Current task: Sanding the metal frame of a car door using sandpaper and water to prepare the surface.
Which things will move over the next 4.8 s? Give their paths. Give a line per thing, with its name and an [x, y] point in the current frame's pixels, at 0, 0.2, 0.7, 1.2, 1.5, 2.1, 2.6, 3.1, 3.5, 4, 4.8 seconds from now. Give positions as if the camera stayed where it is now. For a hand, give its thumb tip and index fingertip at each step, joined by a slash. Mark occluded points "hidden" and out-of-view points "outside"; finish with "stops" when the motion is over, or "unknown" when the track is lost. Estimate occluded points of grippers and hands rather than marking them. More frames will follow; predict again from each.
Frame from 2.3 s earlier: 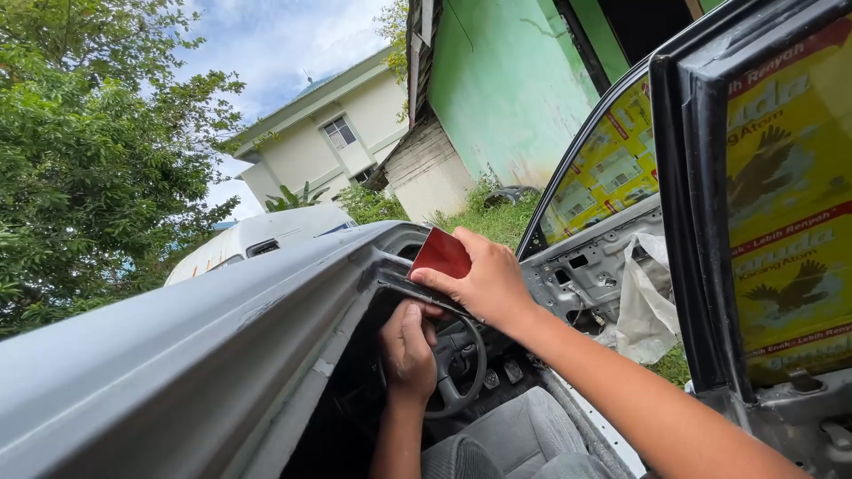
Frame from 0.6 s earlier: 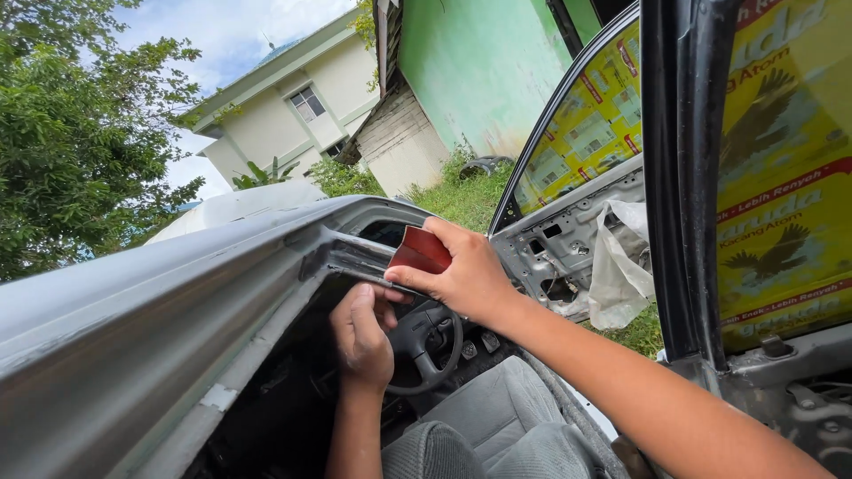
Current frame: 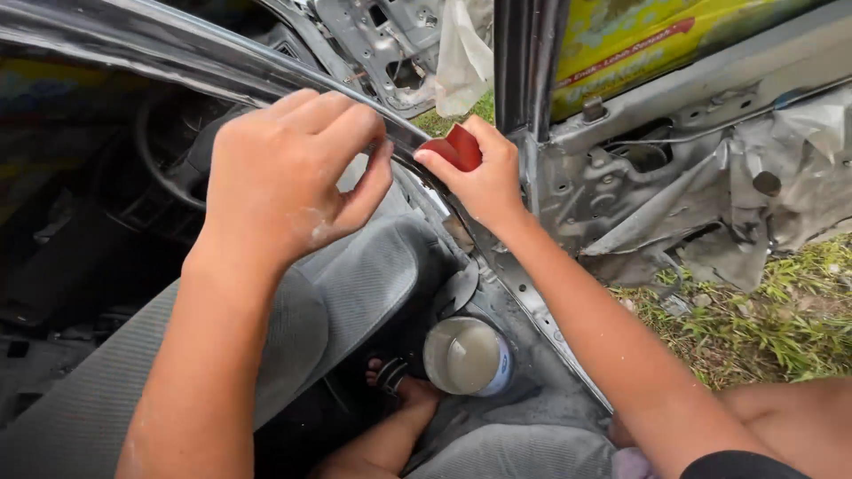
folded red sandpaper: [454, 148] [504, 204] [473, 330] [477, 367] [475, 359] [458, 309] [511, 188] [492, 186] [476, 199] [478, 210] [495, 177]
left hand: [377, 134]/[357, 148] [485, 222]/[459, 175] [462, 320]/[461, 314] [470, 365]/[467, 356] [476, 357]/[475, 353] [474, 338]/[476, 333] [486, 204]/[491, 177] [458, 152]/[436, 134] [463, 163]/[424, 139] [456, 223]/[486, 178] [463, 165]/[461, 174]
right hand: [418, 153]/[469, 158] [494, 191]/[509, 194] [469, 318]/[471, 312] [507, 307]/[508, 305] [506, 310]/[510, 311] [451, 317]/[459, 328] [513, 195]/[504, 186] [488, 178]/[487, 178] [479, 196]/[492, 202] [493, 184]/[494, 188] [458, 201]/[470, 171]

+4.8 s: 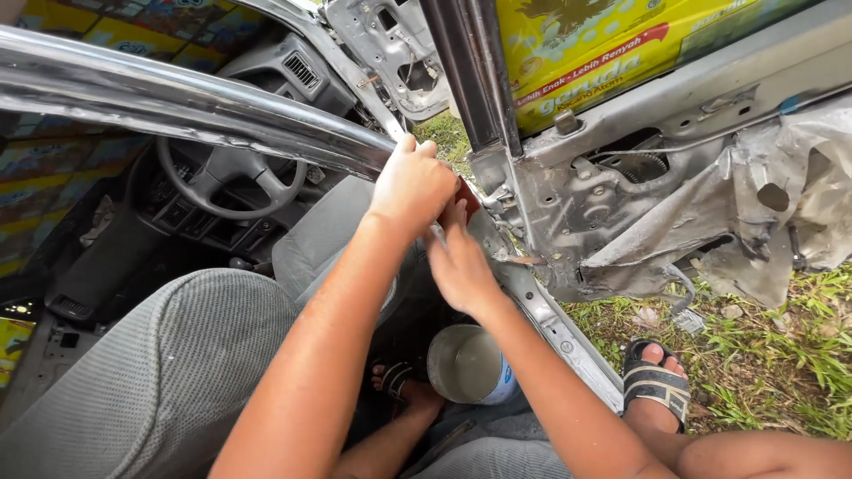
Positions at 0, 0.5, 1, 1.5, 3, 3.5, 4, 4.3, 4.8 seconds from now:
folded red sandpaper: [466, 200] [472, 200] [481, 214] [463, 179] [465, 193] [460, 185] [468, 214] [456, 171] [446, 179]
left hand: [441, 185]/[440, 193] [418, 216]/[401, 159] [429, 178]/[422, 157] [423, 165]/[419, 154] [421, 168]/[421, 155] [420, 166]/[419, 155] [421, 172]/[419, 160] [420, 168]/[421, 161] [415, 173]/[415, 163]
right hand: [425, 226]/[444, 192] [432, 239]/[452, 199] [459, 230]/[470, 207] [427, 215]/[441, 179] [437, 220]/[452, 183] [428, 225]/[442, 187] [444, 218]/[487, 199] [430, 208]/[448, 171] [430, 213]/[444, 173]

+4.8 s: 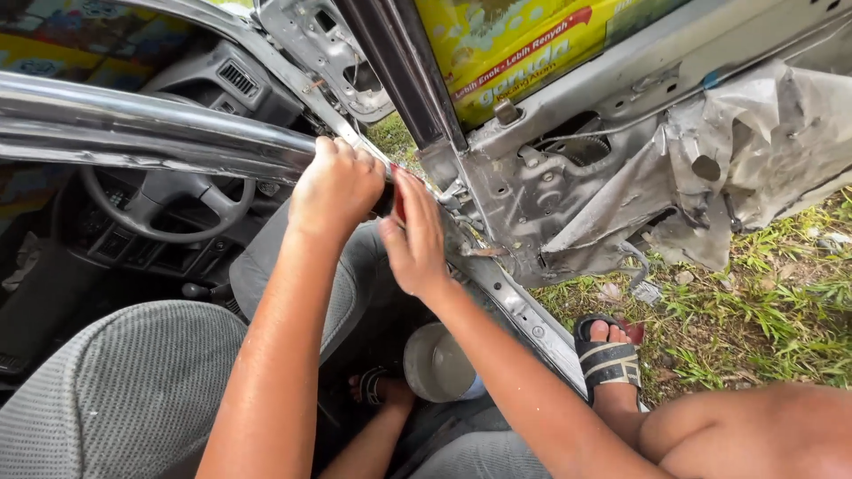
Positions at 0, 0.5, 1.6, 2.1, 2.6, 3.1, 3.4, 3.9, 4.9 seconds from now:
folded red sandpaper: [397, 180] [403, 188] [413, 184] [438, 201] [434, 203] [434, 206] [433, 194] [448, 217] [462, 220]
left hand: [366, 177]/[365, 166] [366, 168]/[364, 160] [362, 166]/[362, 156] [367, 171]/[365, 158] [363, 165]/[367, 155] [371, 166]/[373, 156] [367, 163]/[371, 154] [366, 169]/[369, 161] [363, 207]/[370, 163]
right hand: [384, 217]/[395, 174] [399, 202]/[395, 175] [377, 236]/[402, 190] [400, 222]/[431, 201] [400, 194]/[427, 197] [403, 213]/[418, 203] [397, 193]/[423, 190] [426, 201]/[445, 210] [452, 193]/[461, 217]

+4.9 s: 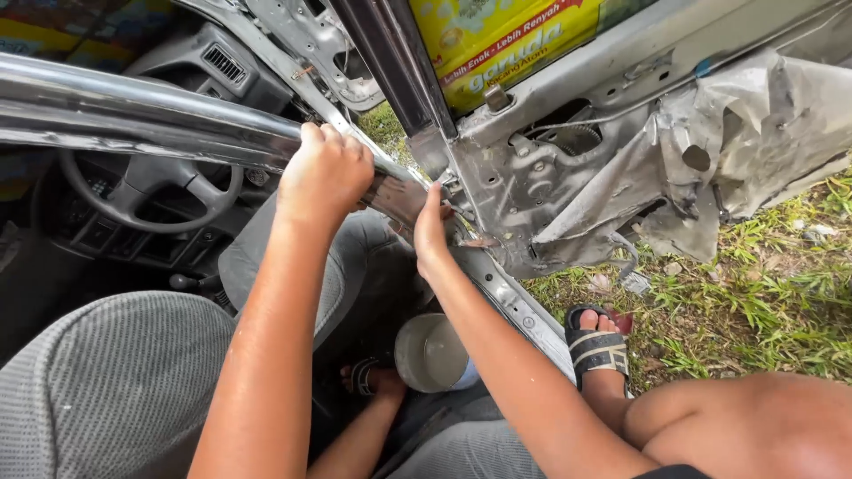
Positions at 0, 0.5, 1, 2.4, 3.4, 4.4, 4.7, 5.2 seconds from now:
folded red sandpaper: [446, 209] [443, 212] [434, 203] [435, 199] [438, 208] [451, 217] [431, 223] [448, 221]
left hand: [345, 195]/[351, 150] [342, 153]/[346, 151] [346, 155]/[347, 148] [338, 152]/[344, 149] [344, 152]/[349, 154] [337, 145]/[343, 148] [346, 151]/[349, 153] [348, 156]/[350, 165]
right hand: [436, 181]/[445, 206] [413, 187]/[446, 209] [417, 188]/[435, 203] [420, 158]/[427, 195] [416, 185]/[436, 205] [436, 195]/[450, 216] [442, 177]/[448, 199] [434, 203]/[445, 220]

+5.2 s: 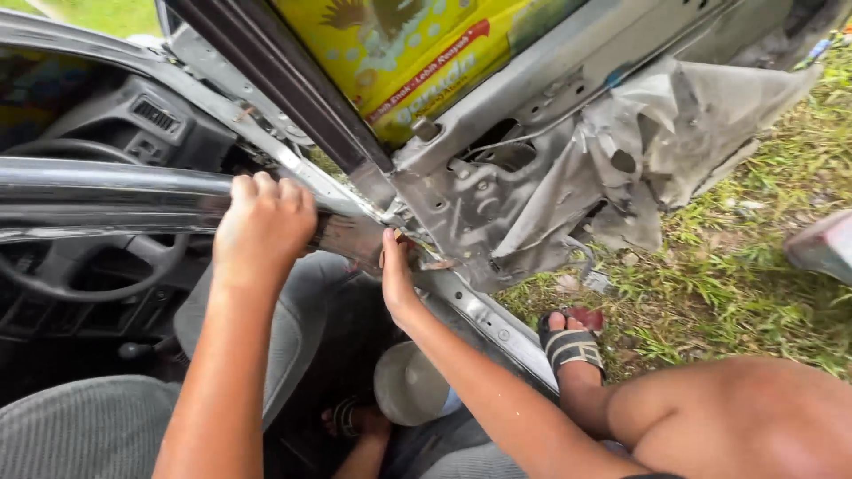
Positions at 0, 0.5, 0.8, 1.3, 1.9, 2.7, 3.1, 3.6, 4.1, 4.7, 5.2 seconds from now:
folded red sandpaper: [402, 243] [371, 225] [387, 250] [385, 229] [353, 218] [387, 234] [383, 225] [388, 232] [386, 229] [361, 221] [403, 245]
left hand: [286, 194]/[290, 203] [279, 188]/[283, 187] [283, 190]/[286, 187] [288, 190]/[289, 187] [292, 189]/[292, 188] [365, 207]/[352, 195] [351, 206]/[342, 204] [365, 214]/[337, 184] [361, 203]/[341, 171] [342, 276]/[351, 248] [393, 285]/[393, 269]
right hand: [384, 228]/[401, 241] [331, 228]/[372, 225] [385, 229]/[394, 238] [365, 214]/[382, 235] [346, 230]/[353, 226] [403, 268]/[378, 256] [371, 267]/[356, 257] [399, 279]/[377, 261] [380, 268]/[376, 284] [377, 258]/[359, 251] [407, 271]/[399, 274]

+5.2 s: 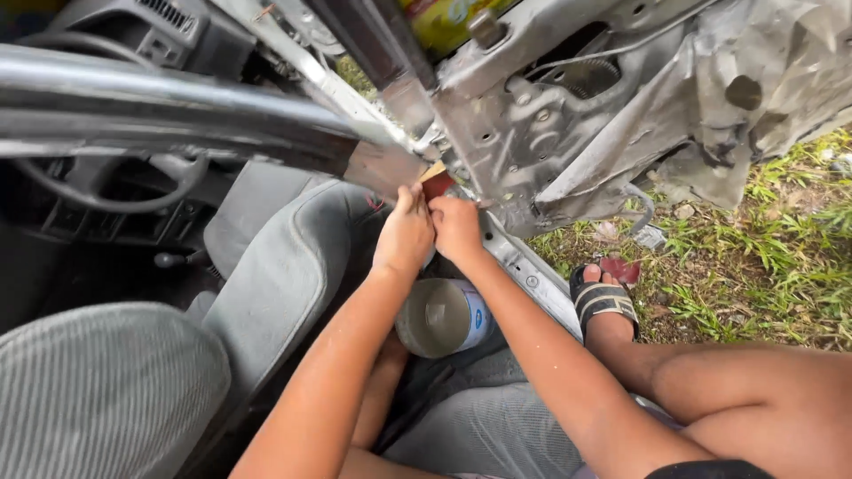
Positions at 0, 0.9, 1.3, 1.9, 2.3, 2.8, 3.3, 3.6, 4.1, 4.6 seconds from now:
folded red sandpaper: [435, 182] [398, 147] [373, 139] [433, 181] [411, 170] [340, 118] [410, 163] [431, 180] [380, 147] [387, 143]
left hand: [421, 225]/[423, 207] [397, 209]/[384, 179] [379, 209]/[367, 173] [420, 227]/[412, 205] [412, 224]/[399, 201] [334, 199]/[330, 152] [411, 222]/[407, 193] [428, 233]/[425, 204] [373, 217]/[372, 180] [382, 217]/[384, 180]
right hand: [438, 211]/[429, 214] [404, 201]/[384, 179] [374, 209]/[368, 173] [419, 222]/[422, 203] [409, 210]/[395, 192] [363, 182]/[334, 163] [417, 207]/[403, 195] [431, 221]/[421, 206] [392, 203]/[370, 194] [401, 194]/[379, 180]

